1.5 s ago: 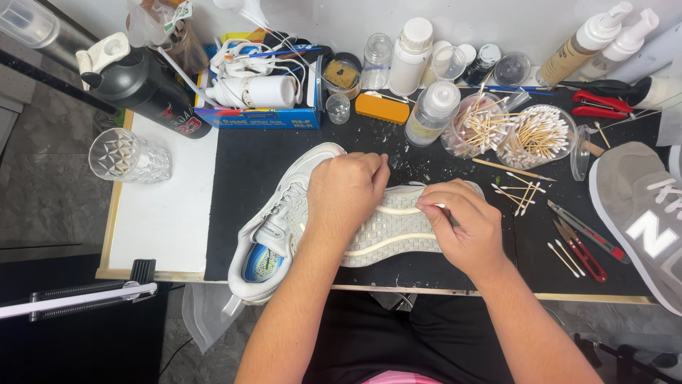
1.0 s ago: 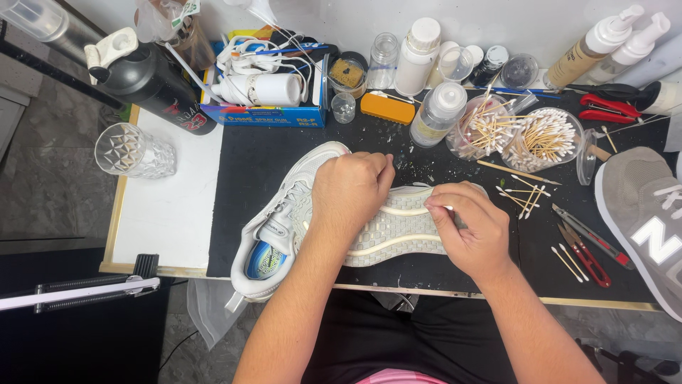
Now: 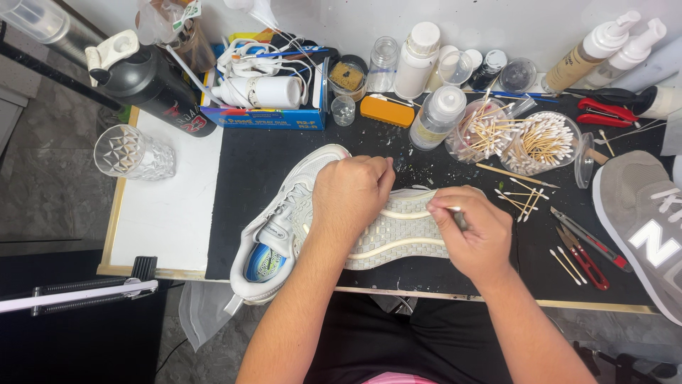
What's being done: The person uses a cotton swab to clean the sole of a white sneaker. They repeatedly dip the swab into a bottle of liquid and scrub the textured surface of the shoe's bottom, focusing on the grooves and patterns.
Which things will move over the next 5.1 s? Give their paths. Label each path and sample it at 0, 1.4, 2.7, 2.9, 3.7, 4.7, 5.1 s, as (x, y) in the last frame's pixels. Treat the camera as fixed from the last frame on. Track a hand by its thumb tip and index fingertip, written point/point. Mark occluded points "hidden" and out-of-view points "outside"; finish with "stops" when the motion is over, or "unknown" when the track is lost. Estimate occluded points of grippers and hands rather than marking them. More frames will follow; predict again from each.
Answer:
wooden cotton swab: (447, 208) (433, 211) (434, 204) (438, 204) (443, 204) (494, 97) (488, 119)
left hand: (391, 162)/(379, 179) (390, 161)/(377, 178) (391, 164)/(378, 179) (392, 164)/(379, 179) (394, 164)/(380, 181) (411, 267)/(411, 190) (411, 269)/(408, 190)
right hand: (434, 205)/(436, 203) (427, 210)/(425, 205) (429, 204)/(427, 203) (432, 206)/(428, 205) (428, 205)/(432, 201) (476, 100)/(477, 97) (465, 126)/(463, 125)

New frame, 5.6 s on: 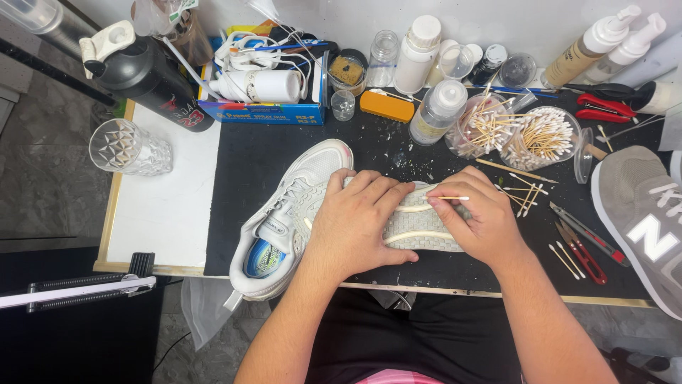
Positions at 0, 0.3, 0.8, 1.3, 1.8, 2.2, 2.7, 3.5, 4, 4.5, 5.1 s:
wooden cotton swab: (448, 197) (441, 196) (435, 196) (437, 193) (441, 199) (435, 192) (437, 195) (431, 199) (439, 196) (447, 195) (452, 201)

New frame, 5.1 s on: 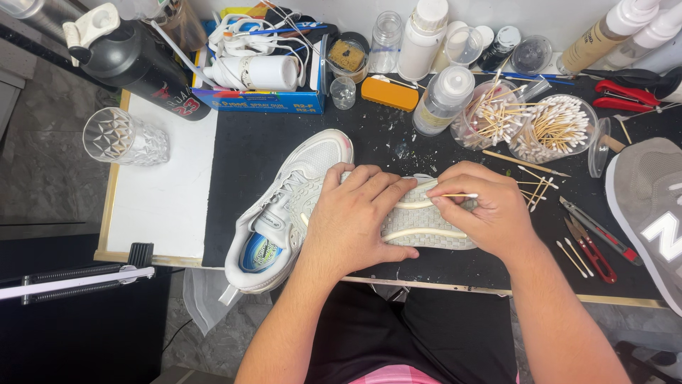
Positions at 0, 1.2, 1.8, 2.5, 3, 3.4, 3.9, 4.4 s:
wooden cotton swab: (454, 195) (449, 191) (449, 204) (442, 201) (437, 196) (432, 194) (442, 195) (446, 209)
right hand: (437, 204)/(432, 193) (430, 198)/(430, 189) (433, 208)/(430, 196) (425, 206)/(426, 199) (424, 205)/(427, 198) (423, 202)/(424, 195) (425, 201)/(427, 195) (428, 212)/(428, 202)

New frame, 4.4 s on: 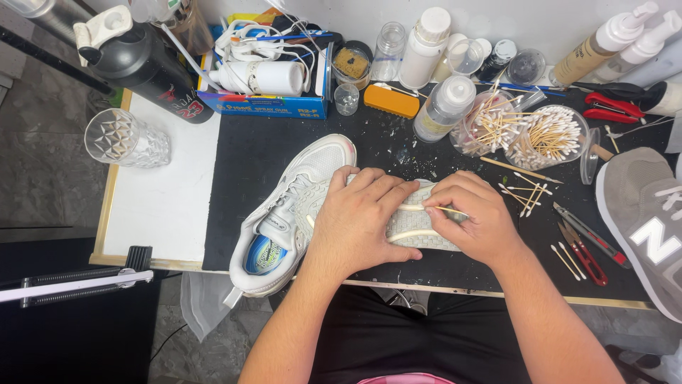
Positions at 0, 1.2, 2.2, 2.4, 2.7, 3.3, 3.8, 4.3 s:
left hand: (417, 261)/(414, 183) (418, 259)/(416, 181) (419, 259)/(417, 181) (420, 260)/(416, 181) (419, 259)/(415, 184) (419, 263)/(415, 166) (420, 261)/(410, 160) (420, 263)/(412, 161)

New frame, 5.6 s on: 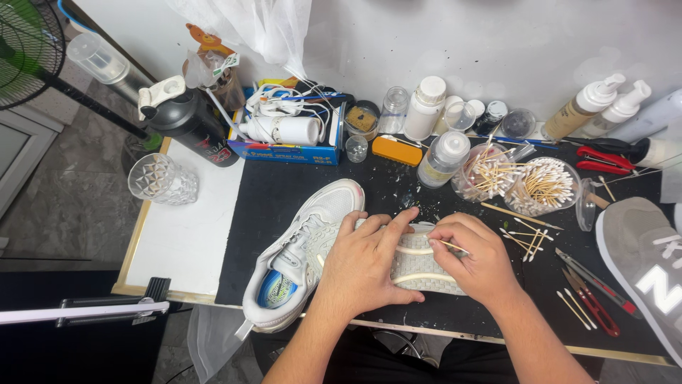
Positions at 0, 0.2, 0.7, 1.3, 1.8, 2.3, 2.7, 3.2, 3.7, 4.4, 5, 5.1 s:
wooden cotton swab: (451, 245) (451, 245) (463, 246) (458, 245) (530, 306) (492, 272) (501, 269) (527, 182) (486, 137) (444, 230) (442, 238) (440, 238)
left hand: (423, 304)/(413, 206) (422, 303)/(417, 207) (422, 307)/(413, 209) (421, 306)/(416, 210) (418, 303)/(420, 212) (425, 282)/(415, 219) (403, 231)/(393, 228) (403, 231)/(394, 228) (401, 230)/(391, 229) stops
right hand: (432, 245)/(436, 237) (436, 246)/(440, 239) (445, 242)/(445, 236) (440, 242)/(442, 239) (517, 293)/(521, 290) (480, 263)/(480, 259) (491, 264)/(492, 260) (512, 180)/(526, 178) (471, 138)/(483, 137) (431, 236)/(441, 233) (426, 240)/(440, 240) (425, 240)/(439, 240)

